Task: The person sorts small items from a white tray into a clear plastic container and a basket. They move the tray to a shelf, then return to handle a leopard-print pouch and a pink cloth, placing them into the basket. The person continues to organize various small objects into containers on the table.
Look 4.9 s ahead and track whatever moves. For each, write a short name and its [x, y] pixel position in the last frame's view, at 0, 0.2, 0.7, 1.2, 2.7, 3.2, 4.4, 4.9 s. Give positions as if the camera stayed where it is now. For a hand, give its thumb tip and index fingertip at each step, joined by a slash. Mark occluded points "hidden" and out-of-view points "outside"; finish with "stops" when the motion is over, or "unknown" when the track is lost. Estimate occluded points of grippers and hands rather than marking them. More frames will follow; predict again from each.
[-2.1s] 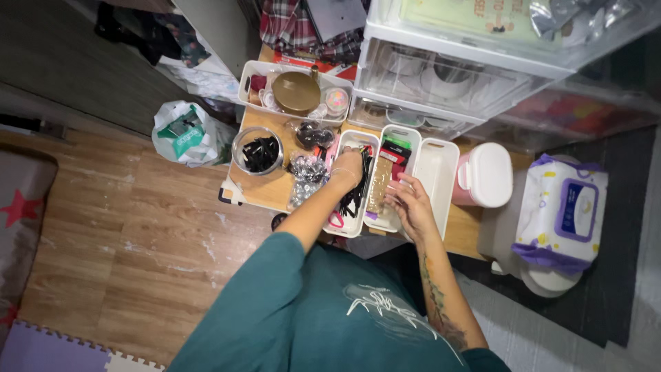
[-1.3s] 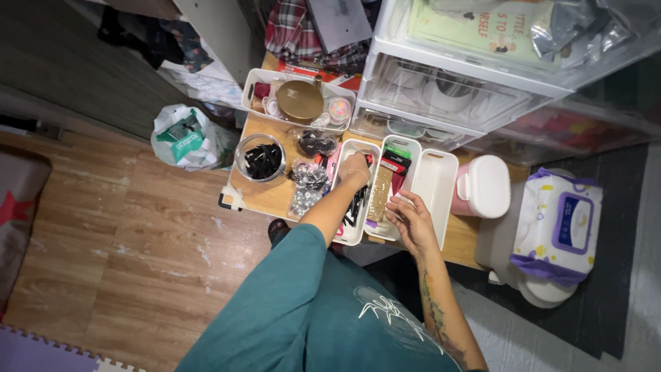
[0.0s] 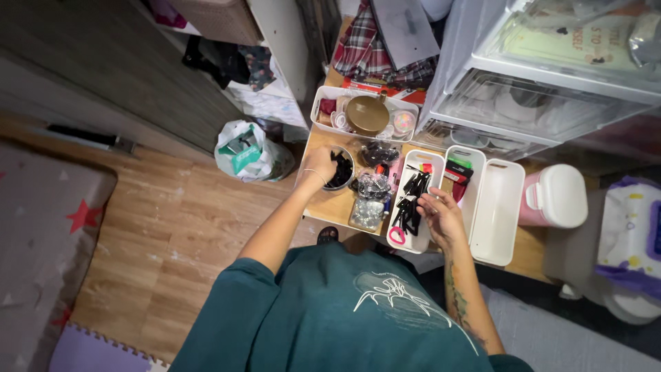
left hand: [334, 164]/[332, 155] [334, 164]/[336, 161] [398, 189]/[403, 188] [430, 187]/[423, 179] [337, 161]/[337, 159] [363, 162]/[361, 155] [435, 208]/[434, 194] [433, 200]/[434, 193]
right hand: [432, 198]/[432, 190] [436, 200]/[436, 192] [451, 204]/[452, 195] [485, 222]/[481, 212] [420, 191]/[418, 182] [447, 196]/[442, 189] [499, 222]/[491, 215] [488, 218]/[480, 211]

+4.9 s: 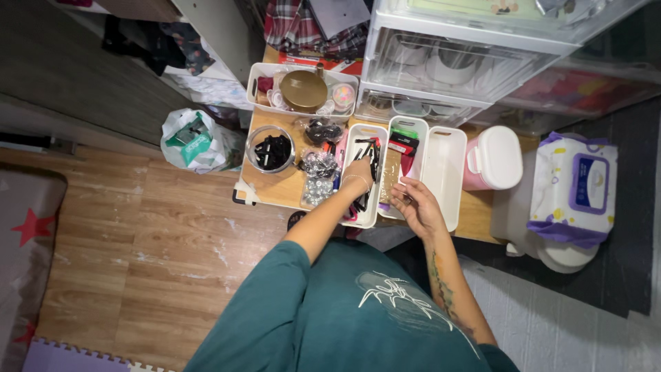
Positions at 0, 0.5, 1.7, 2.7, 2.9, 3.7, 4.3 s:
bunch of black hair clips: hidden [294, 132] [276, 149] hidden hidden hidden hidden
left hand: [365, 173]/[367, 166] [295, 148]/[290, 134] [277, 154]/[278, 147] [358, 138]/[370, 124] [348, 151]/[357, 148] [369, 169]/[364, 155] [368, 165]/[369, 163]
right hand: [409, 187]/[404, 180] [357, 184]/[358, 173] [345, 185]/[347, 180] [347, 188]/[352, 180] [365, 181]/[361, 175] [400, 187]/[393, 182] [401, 187]/[394, 182]

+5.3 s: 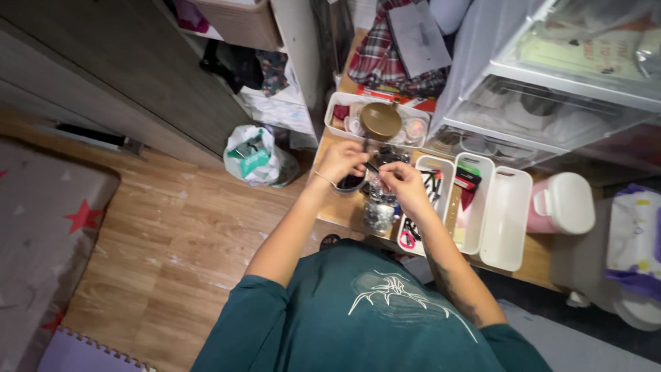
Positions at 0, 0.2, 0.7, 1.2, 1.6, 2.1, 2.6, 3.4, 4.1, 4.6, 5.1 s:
bunch of black hair clips: [371, 166] [355, 168] hidden hidden hidden hidden hidden hidden hidden hidden hidden
left hand: [364, 156]/[363, 153] [339, 165]/[340, 162] [363, 167]/[366, 168] [421, 217]/[426, 217] [435, 220]/[436, 219] [431, 217]/[430, 215] [442, 206]/[438, 206] [351, 161]/[353, 158] [428, 220]/[429, 214] [426, 221]/[425, 211] [425, 214]/[426, 215]
right hand: [383, 175]/[381, 173] [359, 174]/[363, 168] [413, 178]/[413, 176] [463, 210]/[459, 207] [481, 217]/[476, 214] [485, 221]/[479, 218] [461, 209]/[455, 207] [435, 205]/[431, 201] [479, 216]/[472, 211] [476, 213]/[468, 209] [471, 214]/[464, 210]

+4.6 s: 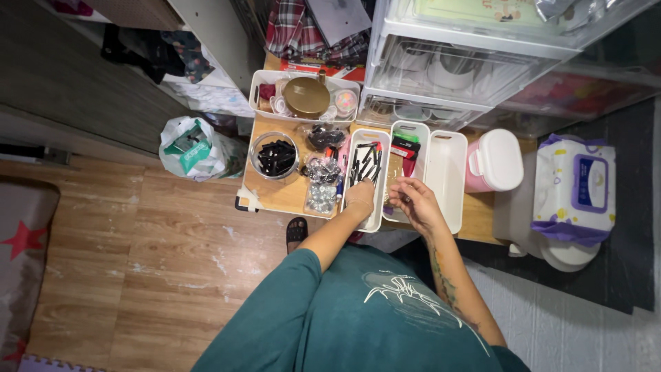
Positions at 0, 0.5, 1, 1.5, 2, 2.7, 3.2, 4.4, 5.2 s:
bunch of black hair clips: hidden hidden [335, 158] [271, 148] hidden hidden hidden hidden hidden
bunch of black hair clips: hidden hidden hidden hidden hidden hidden hidden [313, 154] [263, 148]
left hand: [366, 196]/[365, 186] [364, 190]/[366, 190] [341, 163]/[343, 159] [266, 152]/[269, 147] [313, 145]/[319, 140] [372, 175]/[358, 155] [371, 174]/[363, 164] [311, 163]/[313, 161] [258, 143]/[263, 138]
right hand: [404, 184]/[398, 181] [401, 186]/[395, 182] [348, 177]/[345, 172] [280, 158]/[284, 156] [357, 139]/[350, 140] [420, 174]/[411, 172] [424, 178]/[415, 177] [326, 148]/[325, 149] [290, 151]/[287, 144]

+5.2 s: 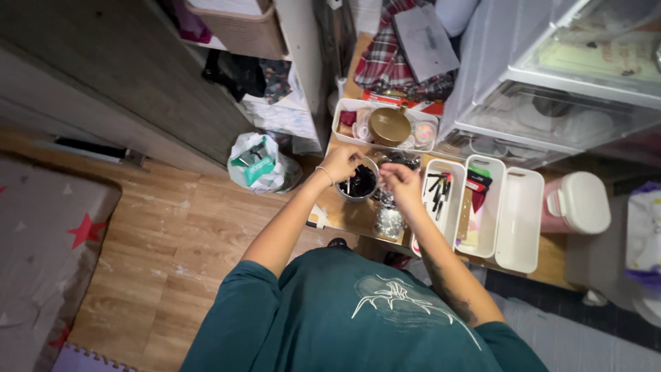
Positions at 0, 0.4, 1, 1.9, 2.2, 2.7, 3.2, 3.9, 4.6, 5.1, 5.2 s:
bunch of black hair clips: hidden hidden hidden hidden [430, 239] [434, 240] [438, 241] [454, 217] [393, 158] [351, 151] [352, 150]
left hand: [356, 163]/[360, 159] [432, 198]/[434, 196] [439, 209]/[438, 202] [434, 240]/[433, 237] [439, 219]/[440, 214] [430, 240]/[429, 239] [432, 229]/[429, 229] [437, 223]/[444, 218] [377, 162]/[372, 157] [350, 160]/[345, 160] [349, 160]/[344, 159]
right hand: [386, 174]/[383, 167] [470, 190]/[466, 184] [504, 213]/[498, 207] [503, 215]/[497, 210] [505, 217]/[499, 211] [502, 216]/[496, 210] [502, 217]/[496, 211] [463, 217]/[456, 214] [417, 159]/[410, 155] [363, 163]/[359, 154] [363, 161]/[359, 153]

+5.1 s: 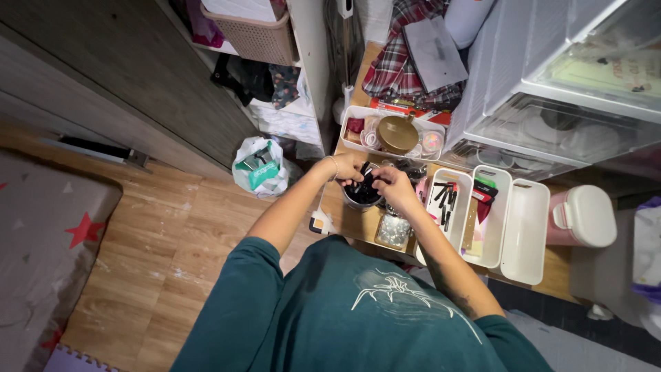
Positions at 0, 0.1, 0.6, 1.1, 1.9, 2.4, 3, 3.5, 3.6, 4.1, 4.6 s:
pair of black hair clips: hidden hidden hidden hidden hidden hidden hidden [496, 217] [498, 219] [527, 232] [530, 231]
left hand: [363, 180]/[358, 179] [362, 179]/[357, 178] [354, 177]/[356, 176] [415, 190]/[416, 191] [417, 219]/[415, 219] [455, 223]/[455, 221] [457, 222]/[454, 210] [494, 217]/[490, 213] [497, 216]/[494, 213] [466, 203]/[456, 192] [454, 206]/[445, 194]
right hand: [377, 184]/[373, 175] [377, 183]/[373, 174] [428, 176]/[427, 169] [440, 228]/[436, 225] [440, 225]/[438, 224] [491, 233]/[483, 226] [512, 243]/[504, 235] [497, 224]/[488, 218] [498, 222]/[490, 220] [525, 238]/[518, 237] [529, 239]/[520, 235]

